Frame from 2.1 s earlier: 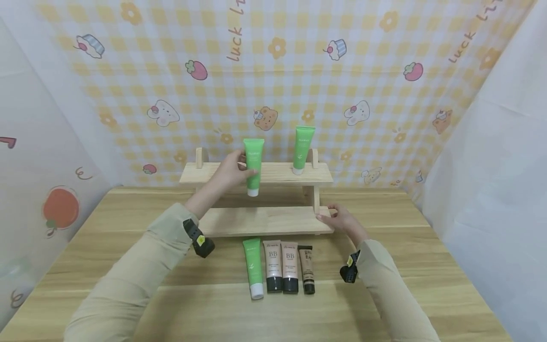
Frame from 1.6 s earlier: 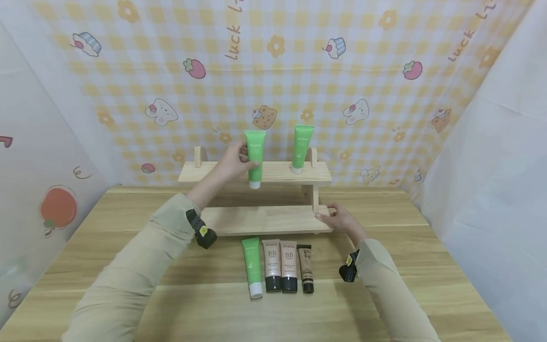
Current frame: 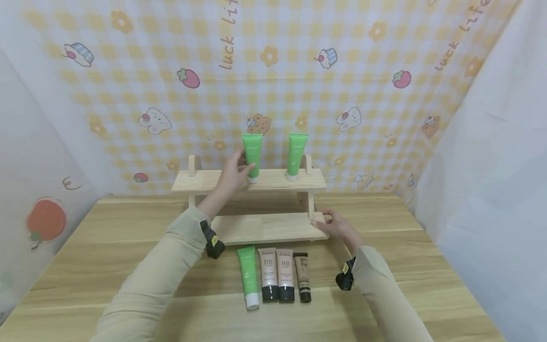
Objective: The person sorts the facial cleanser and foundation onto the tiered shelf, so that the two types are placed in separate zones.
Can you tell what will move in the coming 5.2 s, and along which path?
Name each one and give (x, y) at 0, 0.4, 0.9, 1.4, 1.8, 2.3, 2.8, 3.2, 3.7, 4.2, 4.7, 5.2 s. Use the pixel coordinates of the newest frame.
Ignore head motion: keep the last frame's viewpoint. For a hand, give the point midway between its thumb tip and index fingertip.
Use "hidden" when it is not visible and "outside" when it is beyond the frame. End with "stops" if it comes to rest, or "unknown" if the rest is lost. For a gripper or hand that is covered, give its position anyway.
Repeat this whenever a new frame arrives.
left hand: (248, 156) (244, 164) (240, 178) (242, 194) (243, 210) (240, 229) (239, 246) (238, 258) (238, 262) (239, 264) (250, 276) (249, 279)

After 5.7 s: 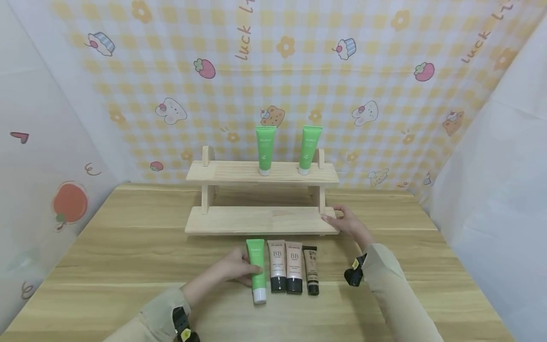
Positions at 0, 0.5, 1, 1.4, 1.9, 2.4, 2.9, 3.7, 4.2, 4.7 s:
green facial cleanser tube: (257, 270) (255, 270) (250, 269) (246, 261) (243, 249) (242, 236) (237, 224) (235, 209) (230, 199) (225, 188)
left hand: (253, 273) (250, 273) (245, 271) (241, 261) (238, 247) (235, 236) (232, 224) (228, 210) (225, 202) (217, 191)

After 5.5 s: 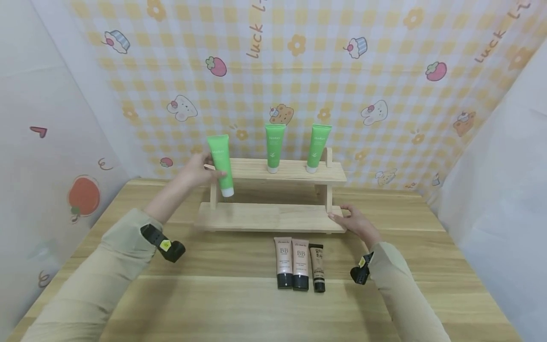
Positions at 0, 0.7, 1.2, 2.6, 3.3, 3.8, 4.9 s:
green facial cleanser tube: (222, 164) (221, 147) (223, 143) stops
left hand: (216, 167) (215, 148) (216, 144) (214, 155) (217, 166) (226, 173) (235, 194)

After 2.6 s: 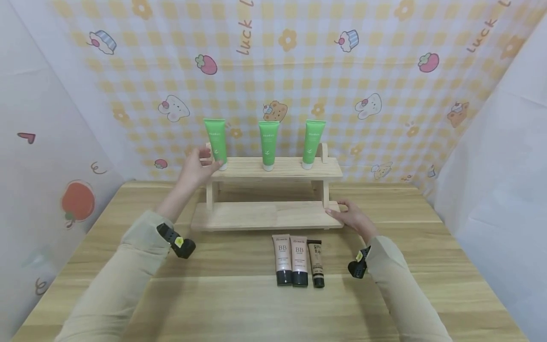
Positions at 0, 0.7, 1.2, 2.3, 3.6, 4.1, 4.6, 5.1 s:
left hand: (208, 155) (211, 166) (220, 173) (230, 193) (253, 221) (255, 227) (255, 232) (258, 241)

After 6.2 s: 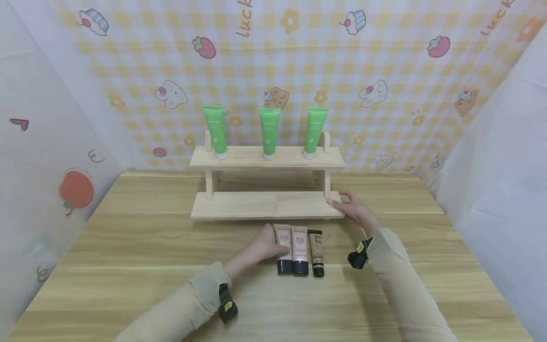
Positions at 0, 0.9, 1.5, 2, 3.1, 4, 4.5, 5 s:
pink BB cream tube with black cap: (284, 249) (285, 248) (283, 242) (286, 236) (295, 216) (300, 199) (308, 190) (311, 188)
left hand: (279, 246) (283, 251) (279, 244) (282, 235) (293, 217) (297, 200) (306, 189) (309, 187)

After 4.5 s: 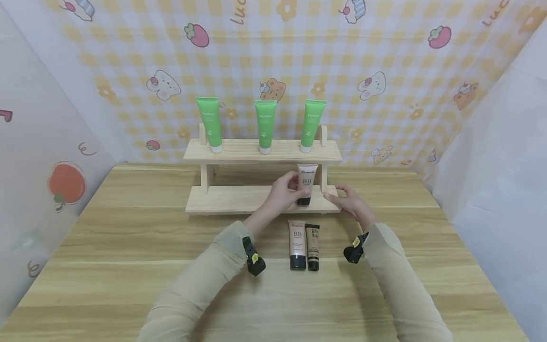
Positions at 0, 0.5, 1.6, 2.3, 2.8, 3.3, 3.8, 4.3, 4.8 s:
left hand: (303, 184) (305, 182) (300, 189) (292, 213) (292, 233) (294, 239) (300, 251) (298, 254) (296, 246)

